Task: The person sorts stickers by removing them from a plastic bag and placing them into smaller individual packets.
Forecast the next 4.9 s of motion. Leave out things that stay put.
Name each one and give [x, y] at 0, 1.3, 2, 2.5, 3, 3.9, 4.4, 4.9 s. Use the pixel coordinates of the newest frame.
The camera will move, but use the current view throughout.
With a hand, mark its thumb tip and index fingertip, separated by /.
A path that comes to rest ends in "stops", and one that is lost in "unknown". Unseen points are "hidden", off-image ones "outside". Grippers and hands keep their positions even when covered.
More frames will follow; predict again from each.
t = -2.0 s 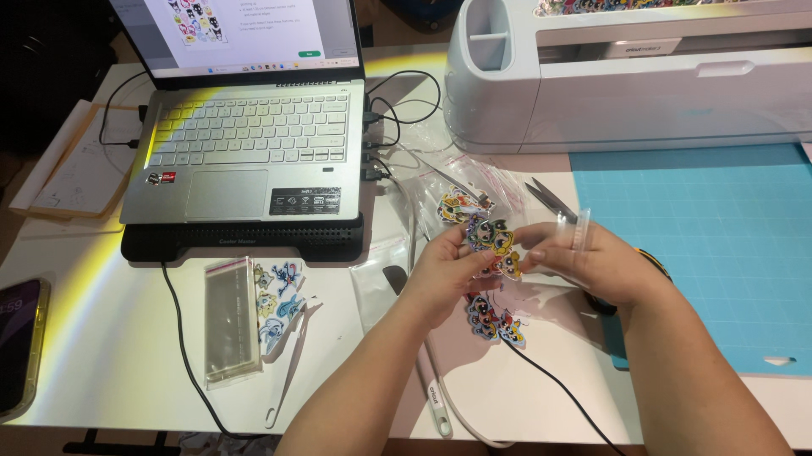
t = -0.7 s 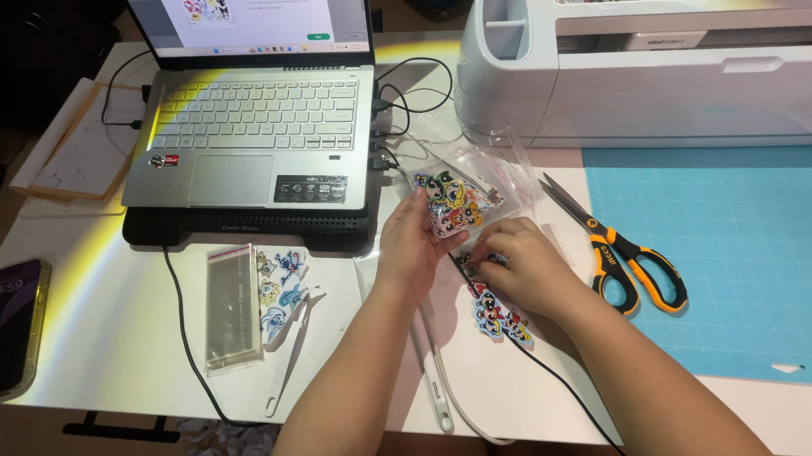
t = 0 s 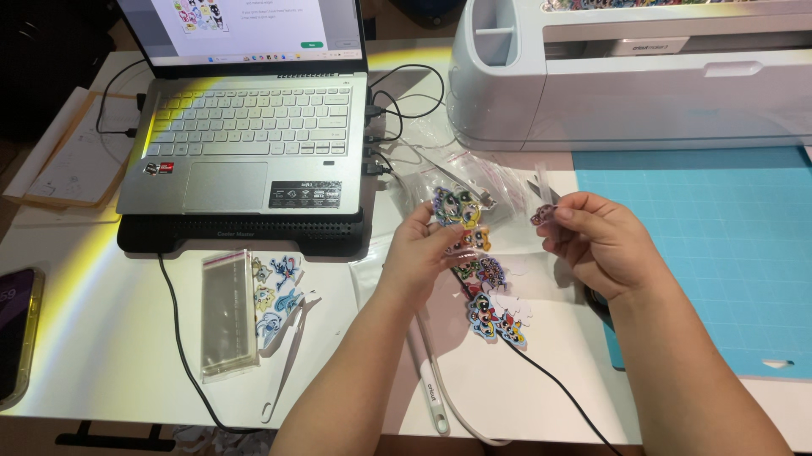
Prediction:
clear packet with colorful stickers: [485, 213] [521, 237] [522, 242] [520, 241] [512, 235] [500, 234] [497, 228] [525, 43]
small reddish cartoon sticker: [544, 217] [516, 227] [503, 226] [502, 228] hidden hidden hidden hidden
left hand: [462, 229]/[457, 209] [496, 253]/[497, 231] [503, 256]/[505, 236] [501, 256]/[503, 235] [493, 242]/[495, 230] [480, 234]/[465, 216] [486, 241]/[468, 210] [511, 58]/[509, 52]
right hand: [557, 215]/[558, 213] [531, 241]/[533, 232] [529, 245]/[515, 233] [536, 244]/[514, 231] [533, 236]/[506, 227] [528, 228]/[530, 223] [525, 222]/[542, 185] [457, 276]/[451, 250]

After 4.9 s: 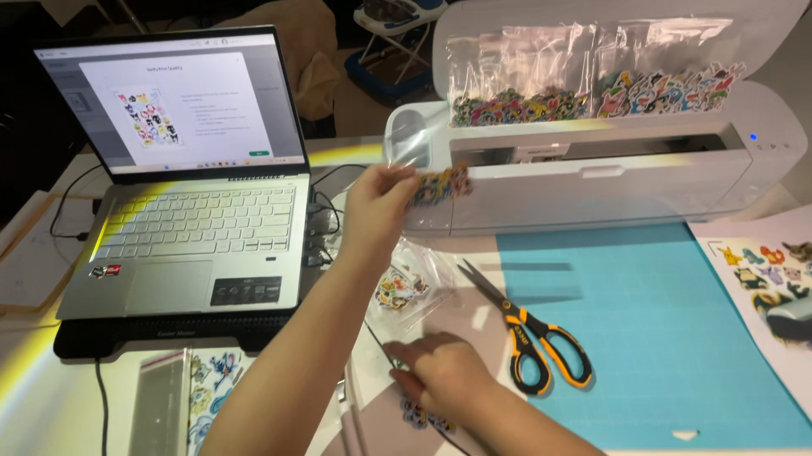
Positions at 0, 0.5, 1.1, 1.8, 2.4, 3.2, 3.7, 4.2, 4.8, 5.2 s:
clear packet with colorful stickers: [431, 162] [475, 83] [485, 78] [485, 82] [484, 99] [484, 99] [484, 99] hidden hidden hidden
small clear plastic packet: [276, 406] [276, 406] [276, 406] [276, 406] [276, 406] [276, 406] [276, 406] [280, 375] [321, 334] [335, 324]
blue-edged cartoon trio sticker: [414, 412] [414, 412] [414, 412] [414, 412] [414, 412] [414, 412] [414, 412] [414, 412] [414, 412] [423, 391]
left hand: [413, 181]/[412, 175] [476, 98]/[475, 88] [483, 96]/[495, 74] [545, 159]/[529, 118] [504, 160]/[493, 127] [403, 329]/[398, 298] [309, 349]/[295, 332] [316, 348]/[312, 306] [357, 298]/[349, 275] [364, 296]/[358, 294]
right hand: [393, 372]/[386, 347] [406, 360]/[425, 370] [411, 361]/[431, 369] [404, 369]/[398, 354] [401, 367]/[392, 345] [436, 334]/[434, 324] [433, 335]/[430, 323] [438, 334]/[432, 320] [444, 385]/[439, 360] [435, 375]/[432, 371]

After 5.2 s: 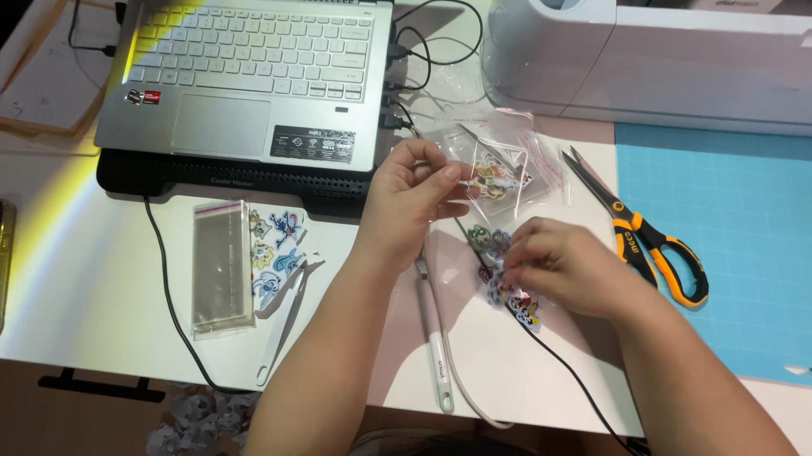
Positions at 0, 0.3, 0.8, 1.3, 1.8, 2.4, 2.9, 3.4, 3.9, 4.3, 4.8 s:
small clear plastic packet: [488, 177] [499, 231] [524, 259] [536, 269] [573, 253] [566, 249] [521, 187] [521, 188] [503, 168] [485, 142] [459, 133]
blue-edged cartoon trio sticker: [500, 286] [543, 234] [567, 230] [537, 260] [544, 244] [514, 241] [473, 197] [471, 194] [461, 180] [449, 171] [427, 165]
small purple cartoon sticker: [501, 243] [501, 243] hidden hidden hidden hidden [503, 243] [535, 235] [514, 259] stops
red and yellow cartoon sticker: [524, 309] [524, 309] [524, 309] [524, 309] [524, 309] [524, 309] [524, 309] [524, 309] [520, 308] [513, 301] [505, 314]
left hand: [455, 167]/[444, 163] [480, 202]/[466, 166] [508, 247]/[508, 202] [528, 271]/[538, 214] [528, 244]/[526, 204] [524, 237]/[531, 206] [480, 183]/[475, 156] [479, 185]/[474, 157] [456, 167]/[460, 142] [428, 153]/[448, 133] [435, 159]/[421, 142]
right hand: [506, 272]/[500, 267] [560, 224]/[558, 220] [574, 227]/[583, 209] [519, 278]/[528, 229] [544, 245]/[565, 188] [520, 254]/[541, 179] [509, 252]/[502, 226] [549, 232]/[551, 215] [528, 309]/[528, 303] [522, 324]/[532, 313] [515, 331]/[530, 310]

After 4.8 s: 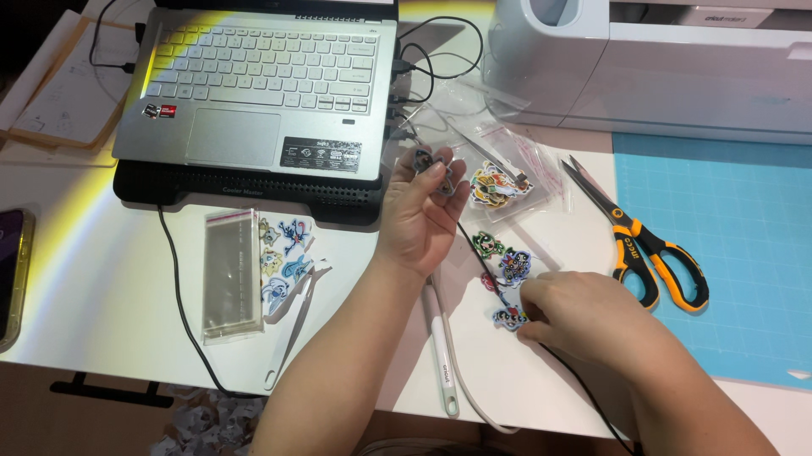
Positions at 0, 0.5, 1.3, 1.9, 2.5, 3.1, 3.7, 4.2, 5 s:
small clear plastic packet: [463, 142] [461, 155] [544, 256] [563, 244] [563, 245] [562, 247] [559, 243] [560, 241] [555, 248]
blue-edged cartoon trio sticker: [433, 172] [446, 183] [496, 241] [509, 251] [510, 255] [515, 245] [521, 244] [512, 240] [511, 247]
small purple cartoon sticker: [515, 265] [513, 264] [564, 234] [542, 231] [540, 229] [541, 232] [531, 220] [524, 217] [517, 219]
left hand: [440, 167]/[427, 150] [456, 174]/[448, 159] [516, 232]/[531, 201] [512, 241]/[531, 209] [505, 225]/[518, 214] [534, 232]/[524, 189] [522, 223]/[513, 178] [519, 218]/[508, 181] [501, 237]/[510, 185]
right hand: [520, 334]/[534, 314] [527, 275]/[518, 242] [573, 235]/[580, 240] [553, 245]/[562, 237] [551, 245]/[558, 243] [561, 250]/[555, 256] [565, 245]/[554, 234] [563, 242]/[545, 233] [544, 253]/[523, 231]

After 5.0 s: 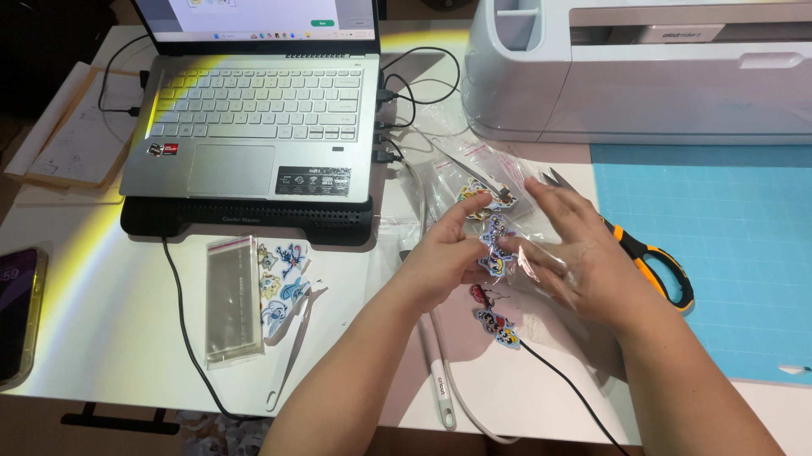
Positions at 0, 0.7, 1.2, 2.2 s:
left hand: [483, 248]/[491, 199] [490, 244]/[491, 193] [490, 247]/[493, 193] [506, 228]/[517, 210]
right hand: [525, 261]/[503, 241] [530, 264]/[502, 251] [540, 265]/[503, 253] [521, 258]/[519, 253]

